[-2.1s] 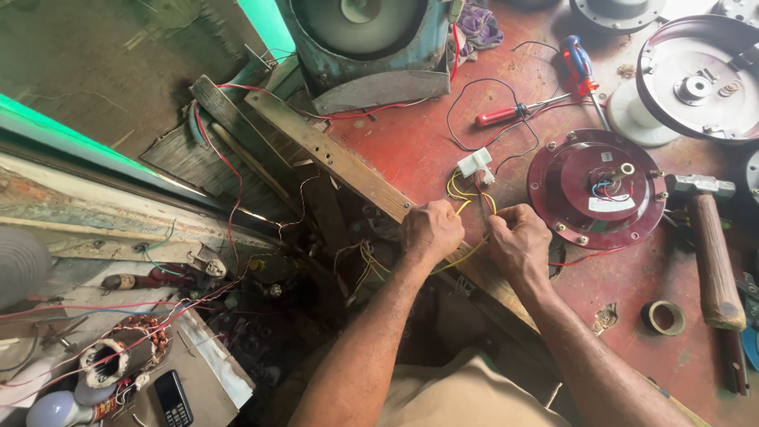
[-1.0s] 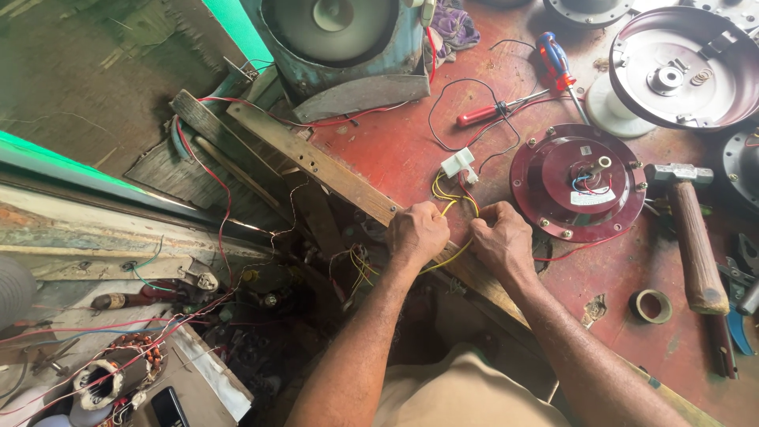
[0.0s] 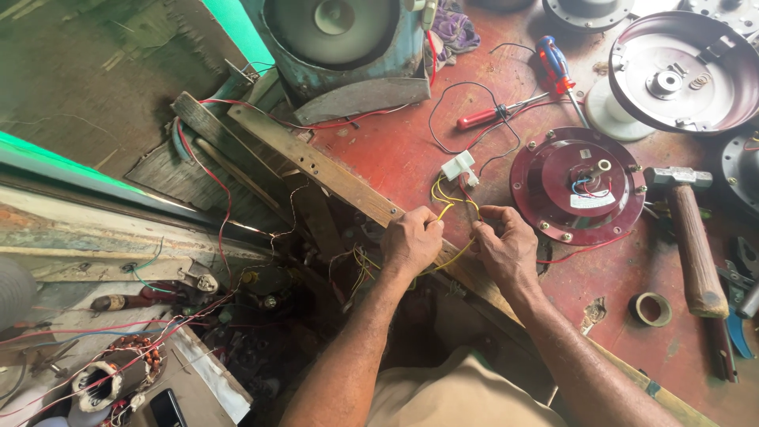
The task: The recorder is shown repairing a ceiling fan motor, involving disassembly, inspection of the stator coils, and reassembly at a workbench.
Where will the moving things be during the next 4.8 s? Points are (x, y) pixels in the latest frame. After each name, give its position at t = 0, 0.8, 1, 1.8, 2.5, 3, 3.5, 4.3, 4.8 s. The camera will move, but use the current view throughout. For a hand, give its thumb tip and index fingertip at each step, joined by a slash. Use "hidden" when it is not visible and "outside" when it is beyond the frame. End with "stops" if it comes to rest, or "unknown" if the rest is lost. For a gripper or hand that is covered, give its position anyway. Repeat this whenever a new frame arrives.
yellow test lead wires: (440, 266) (438, 265) (437, 264) (446, 258) (454, 259) (458, 256) (460, 256) (458, 253) (451, 246)

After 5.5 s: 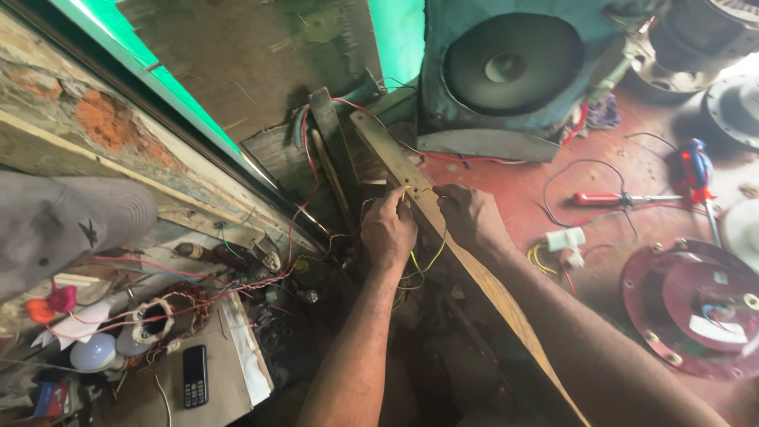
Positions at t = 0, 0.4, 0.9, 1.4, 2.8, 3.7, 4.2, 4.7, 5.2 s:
yellow test lead wires: (425, 263) (418, 263) (415, 263) (376, 200) stops
white capacitor with wires: (565, 240) (565, 240) (565, 240) hidden (580, 260) (574, 260) (558, 254) (544, 255) (538, 261)
left hand: (402, 203)/(403, 186) (396, 200)/(397, 179) (401, 196)/(406, 190) (514, 226)/(517, 227) (555, 247)/(551, 251) (550, 248)/(549, 252) (532, 238)/(536, 240) (538, 256)/(537, 254) (651, 286)/(653, 276)
right hand: (444, 200)/(439, 187) (440, 196)/(431, 188) (424, 213)/(422, 212) (543, 249)/(524, 240) (571, 263)/(563, 259) (580, 275)/(582, 268) (586, 281)/(584, 278) (568, 304)/(565, 296) (680, 351)/(681, 339)

